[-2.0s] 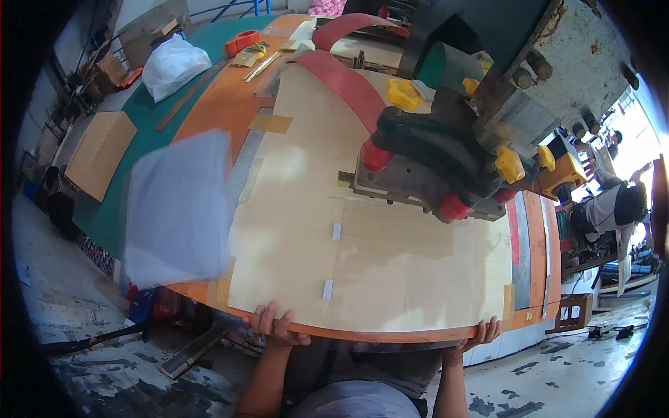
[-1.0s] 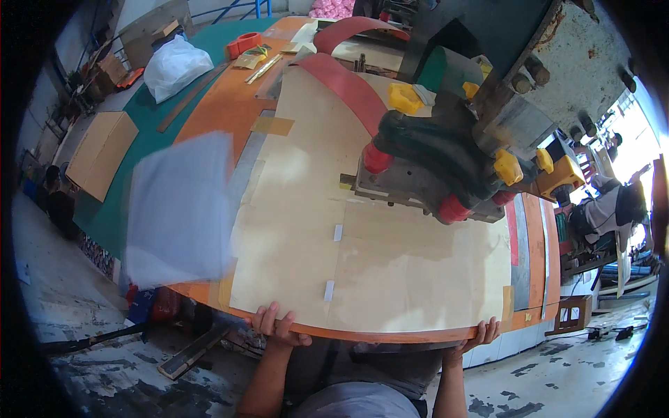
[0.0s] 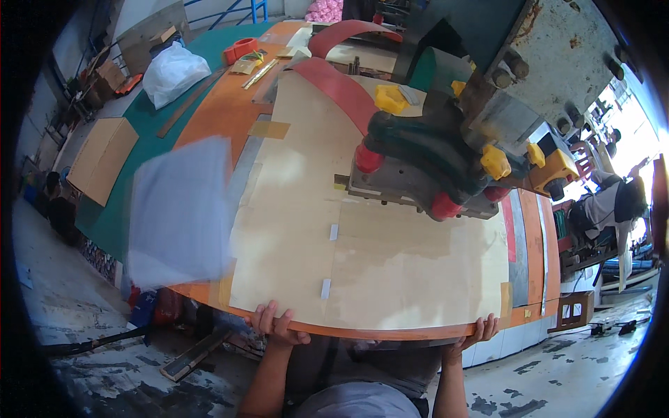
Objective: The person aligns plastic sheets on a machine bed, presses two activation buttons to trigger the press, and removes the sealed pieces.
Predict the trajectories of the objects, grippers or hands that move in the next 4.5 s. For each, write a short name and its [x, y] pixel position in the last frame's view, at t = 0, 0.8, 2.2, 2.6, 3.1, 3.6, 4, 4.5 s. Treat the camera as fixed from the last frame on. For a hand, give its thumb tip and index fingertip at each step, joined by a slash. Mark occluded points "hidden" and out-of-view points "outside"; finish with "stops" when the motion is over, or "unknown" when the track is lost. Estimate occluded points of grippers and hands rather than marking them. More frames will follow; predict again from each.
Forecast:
left hand: [303, 331]/[288, 309] [301, 327]/[286, 306] [292, 285]/[290, 272] [289, 283]/[289, 272] [289, 283]/[288, 274] [288, 272]/[288, 262] stops
right hand: [462, 336]/[479, 316] [460, 334]/[477, 315] [461, 333]/[478, 313] [463, 331]/[479, 311] [469, 337]/[482, 315] [312, 278]/[310, 242] [445, 301]/[455, 273] [467, 297]/[471, 281]

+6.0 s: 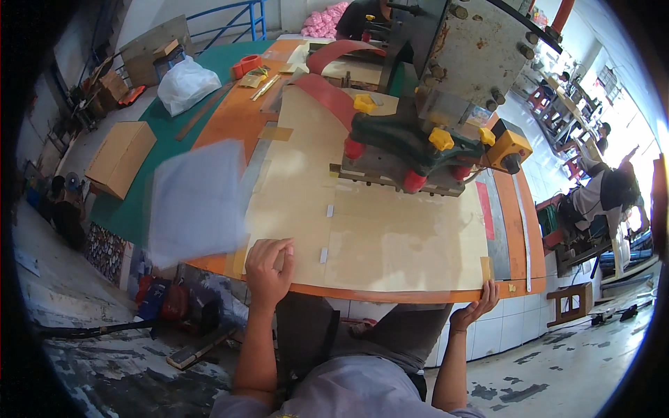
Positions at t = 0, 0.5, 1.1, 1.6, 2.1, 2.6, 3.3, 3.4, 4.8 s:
left hand: [290, 246]/[290, 240] [290, 246]/[289, 240] [289, 246]/[289, 240] [289, 246]/[289, 240] [289, 245]/[289, 240] [289, 245]/[288, 241] [289, 246]/[289, 240] [289, 245]/[289, 240] [321, 182]/[318, 162]

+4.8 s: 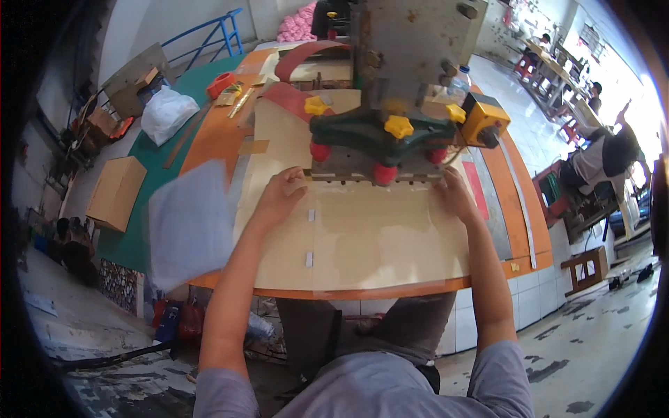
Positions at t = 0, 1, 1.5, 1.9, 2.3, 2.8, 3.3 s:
left hand: [303, 187]/[299, 167] [314, 194]/[307, 163] [314, 195]/[305, 162] [304, 203]/[303, 175] [316, 221]/[306, 190] [321, 216]/[321, 205] [325, 217]/[323, 192]
right hand: [433, 185]/[436, 169] [435, 193]/[431, 182] [441, 196]/[433, 186] [446, 202]/[438, 190] [428, 218]/[427, 194] [429, 206]/[425, 199] [429, 206]/[425, 192]

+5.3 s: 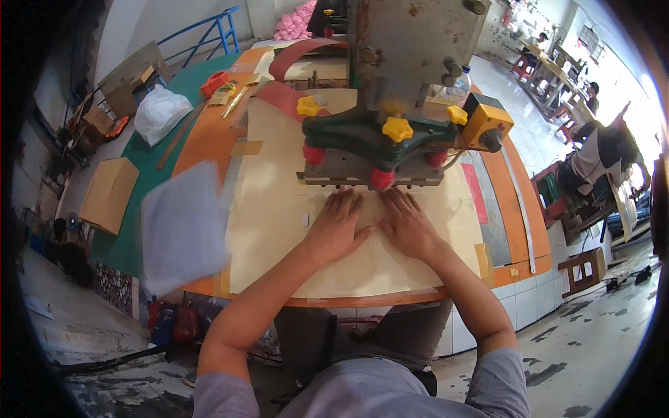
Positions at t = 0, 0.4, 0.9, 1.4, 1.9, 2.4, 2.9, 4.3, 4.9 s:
left hand: [368, 228]/[359, 194] [368, 227]/[360, 192] [366, 226]/[346, 191] [364, 225]/[340, 192] [361, 227]/[341, 194] [365, 243]/[347, 209] [365, 234]/[345, 201] [363, 243]/[340, 211] [356, 279]/[346, 247]
right hand: [380, 217]/[385, 189] [373, 221]/[374, 190] [397, 219]/[408, 188] [389, 220]/[399, 190] [391, 226]/[399, 193] [394, 221]/[402, 190] unknown

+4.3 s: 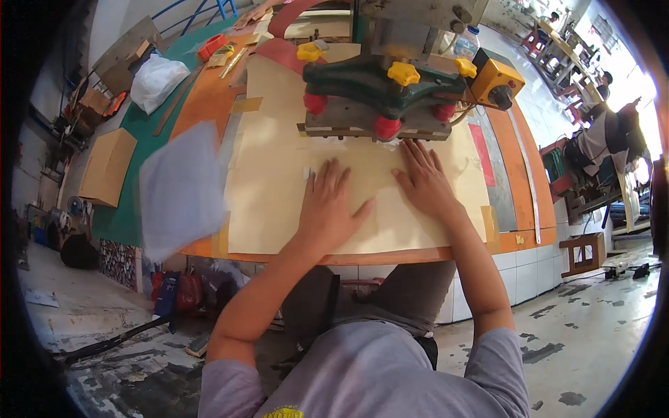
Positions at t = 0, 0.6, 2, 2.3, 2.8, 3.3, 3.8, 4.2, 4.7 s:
left hand: [367, 198]/[343, 165] [360, 236]/[349, 202] [311, 243]/[308, 214] [288, 264]/[269, 242] [294, 262]/[270, 243] stops
right hand: [396, 170]/[405, 139] [401, 175]/[406, 146] [446, 230]/[447, 213] [458, 254]/[462, 231] [459, 257]/[465, 231] [425, 261]/[443, 234] [400, 258]/[403, 237] [408, 252]/[403, 237] [408, 248]/[398, 228]

